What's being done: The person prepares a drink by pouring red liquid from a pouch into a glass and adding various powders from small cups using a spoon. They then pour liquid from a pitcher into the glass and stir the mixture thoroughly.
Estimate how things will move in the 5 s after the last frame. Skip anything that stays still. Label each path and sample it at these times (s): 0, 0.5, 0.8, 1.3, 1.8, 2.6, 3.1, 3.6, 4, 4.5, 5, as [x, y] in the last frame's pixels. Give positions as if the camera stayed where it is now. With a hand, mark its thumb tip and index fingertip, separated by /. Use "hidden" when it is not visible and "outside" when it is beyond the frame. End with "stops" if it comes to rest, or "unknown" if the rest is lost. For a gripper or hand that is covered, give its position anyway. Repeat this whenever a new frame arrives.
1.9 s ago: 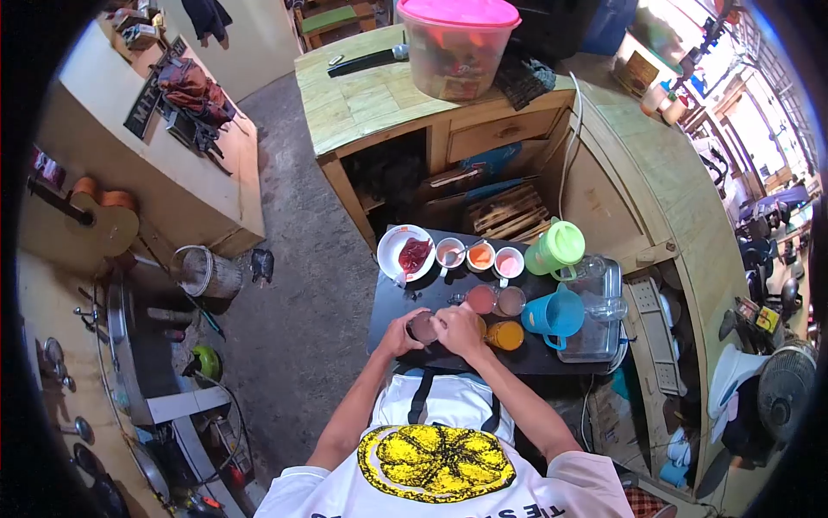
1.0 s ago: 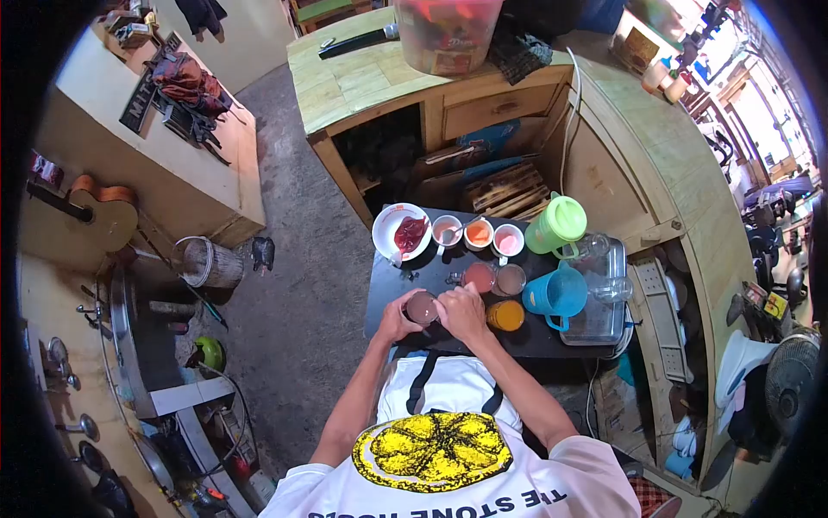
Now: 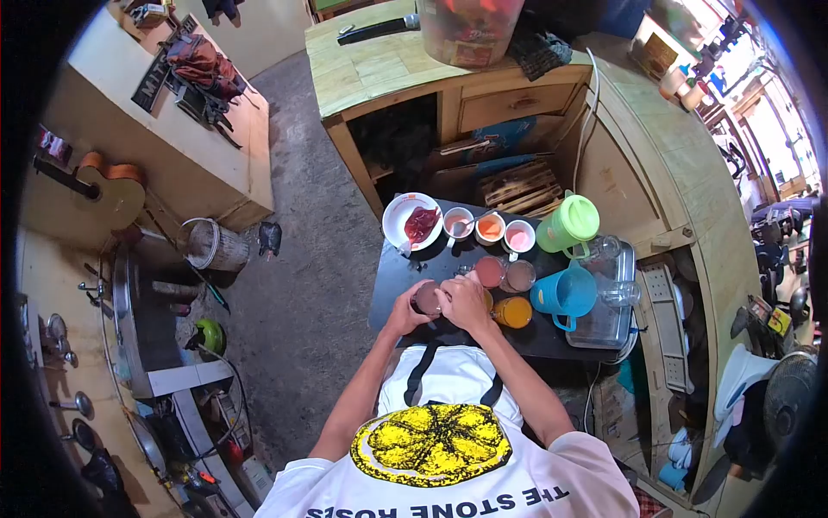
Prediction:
metal stirring spoon: [437, 299] [438, 304] [439, 300] [442, 294] [450, 312] [453, 308] [450, 308] [456, 298] [450, 304] stops
left hand: [437, 322]/[432, 283] [436, 318]/[432, 282] [439, 318]/[433, 282] [434, 322]/[438, 284] [439, 326]/[451, 286] [447, 320]/[438, 288] [446, 321]/[438, 287] [442, 323]/[441, 287] [449, 333]/[436, 284] [442, 320]/[435, 284] [433, 318]/[426, 299]
right hand: [438, 293]/[444, 294] [443, 290]/[447, 289] [441, 297]/[447, 299] [444, 293]/[450, 294] [457, 295]/[462, 297] [458, 291]/[465, 294] [454, 300]/[462, 302] stops

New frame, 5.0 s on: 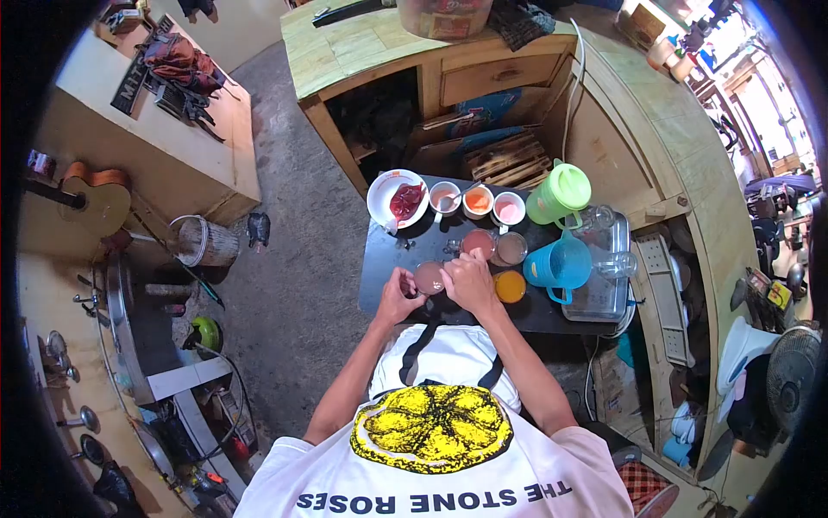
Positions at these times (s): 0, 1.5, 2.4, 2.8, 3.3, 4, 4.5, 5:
left hand: [424, 297]/[415, 278] [412, 287]/[411, 288] [411, 283]/[410, 284] stops

